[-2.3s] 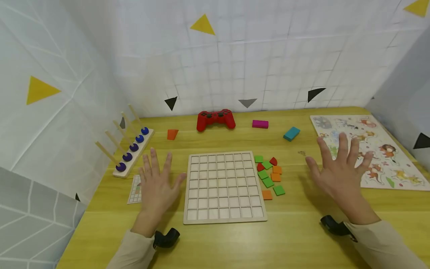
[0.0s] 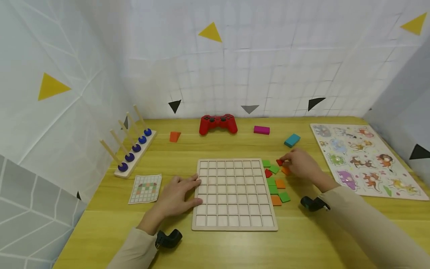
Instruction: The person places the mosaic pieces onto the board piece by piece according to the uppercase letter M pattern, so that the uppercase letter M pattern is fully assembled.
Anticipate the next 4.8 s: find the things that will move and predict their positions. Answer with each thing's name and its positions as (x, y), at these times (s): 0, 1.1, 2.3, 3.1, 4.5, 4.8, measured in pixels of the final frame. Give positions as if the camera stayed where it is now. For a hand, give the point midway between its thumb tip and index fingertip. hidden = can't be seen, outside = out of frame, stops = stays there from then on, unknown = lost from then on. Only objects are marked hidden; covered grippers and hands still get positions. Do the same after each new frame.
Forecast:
red quarter-circle mosaic piece: (280, 162) (234, 162) (212, 180) stops
green square mosaic piece: (274, 169) hidden hidden (273, 169) (221, 179) (221, 180)
right hand: (286, 162) (238, 164) (218, 180) (283, 170) (227, 180) (228, 181)

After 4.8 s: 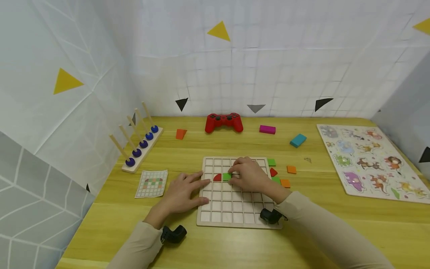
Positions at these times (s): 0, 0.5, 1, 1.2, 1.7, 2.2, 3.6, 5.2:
green square mosaic piece: (271, 162) (271, 162) (271, 162) (271, 161) (271, 160) (247, 174) (235, 177) (288, 170)
right hand: (233, 179) (232, 179) (277, 160) (277, 163) (278, 162) (254, 176) (287, 166) (290, 169)

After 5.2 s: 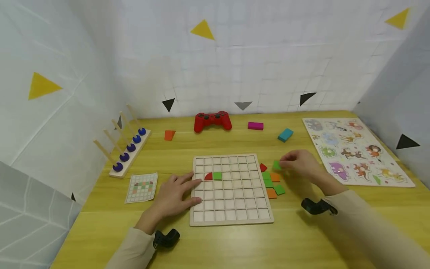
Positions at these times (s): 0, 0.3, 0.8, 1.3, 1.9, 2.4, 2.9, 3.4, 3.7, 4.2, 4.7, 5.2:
green square mosaic piece: (277, 165) (287, 171) hidden hidden (288, 173) (288, 173) (287, 171) (288, 172) (289, 172) (274, 167) (254, 169) (237, 171)
orange square mosaic piece: (281, 163) (281, 163) (276, 164) (238, 173) (227, 175) stops
right hand: (280, 163) (289, 163) (282, 166) (245, 174) (232, 176) (241, 170) (290, 170) (295, 173) (294, 172) (280, 169) (261, 172) (243, 172)

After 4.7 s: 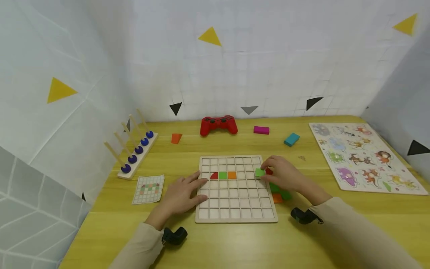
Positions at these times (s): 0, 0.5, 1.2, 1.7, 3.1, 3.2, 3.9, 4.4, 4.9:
green square mosaic piece: (259, 173) (242, 175) stops
red quarter-circle mosaic piece: (269, 171) (269, 171) (269, 171) (269, 171) (283, 168) (280, 167) (258, 171) (250, 174) (250, 175)
right hand: (266, 175) (249, 175) (248, 176) (278, 166) (284, 171) (281, 170) (260, 174) (253, 174) (256, 177)

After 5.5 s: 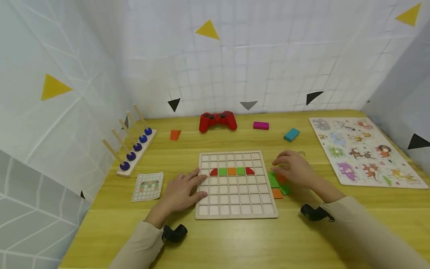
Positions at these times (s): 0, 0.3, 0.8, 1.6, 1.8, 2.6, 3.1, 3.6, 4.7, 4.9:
green square mosaic piece: (271, 176) (271, 176) (272, 176) (289, 164) (285, 163) (217, 180) stops
right hand: (277, 168) (289, 173) (280, 176) (295, 165) (289, 165) (223, 181) (223, 180) (232, 176) (292, 176) (292, 177)

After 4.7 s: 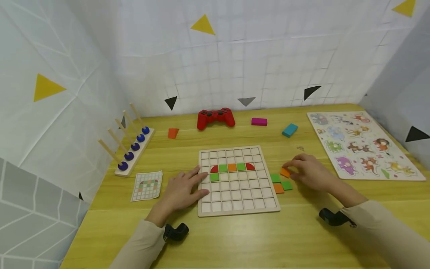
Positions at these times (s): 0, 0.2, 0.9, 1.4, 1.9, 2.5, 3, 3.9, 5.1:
orange square mosaic piece: (286, 173) (284, 174) (261, 170) (225, 185) (217, 186) stops
right hand: (291, 172) (291, 173) (269, 173) (233, 186) (224, 188) (222, 187) (241, 180) (280, 178) (284, 172)

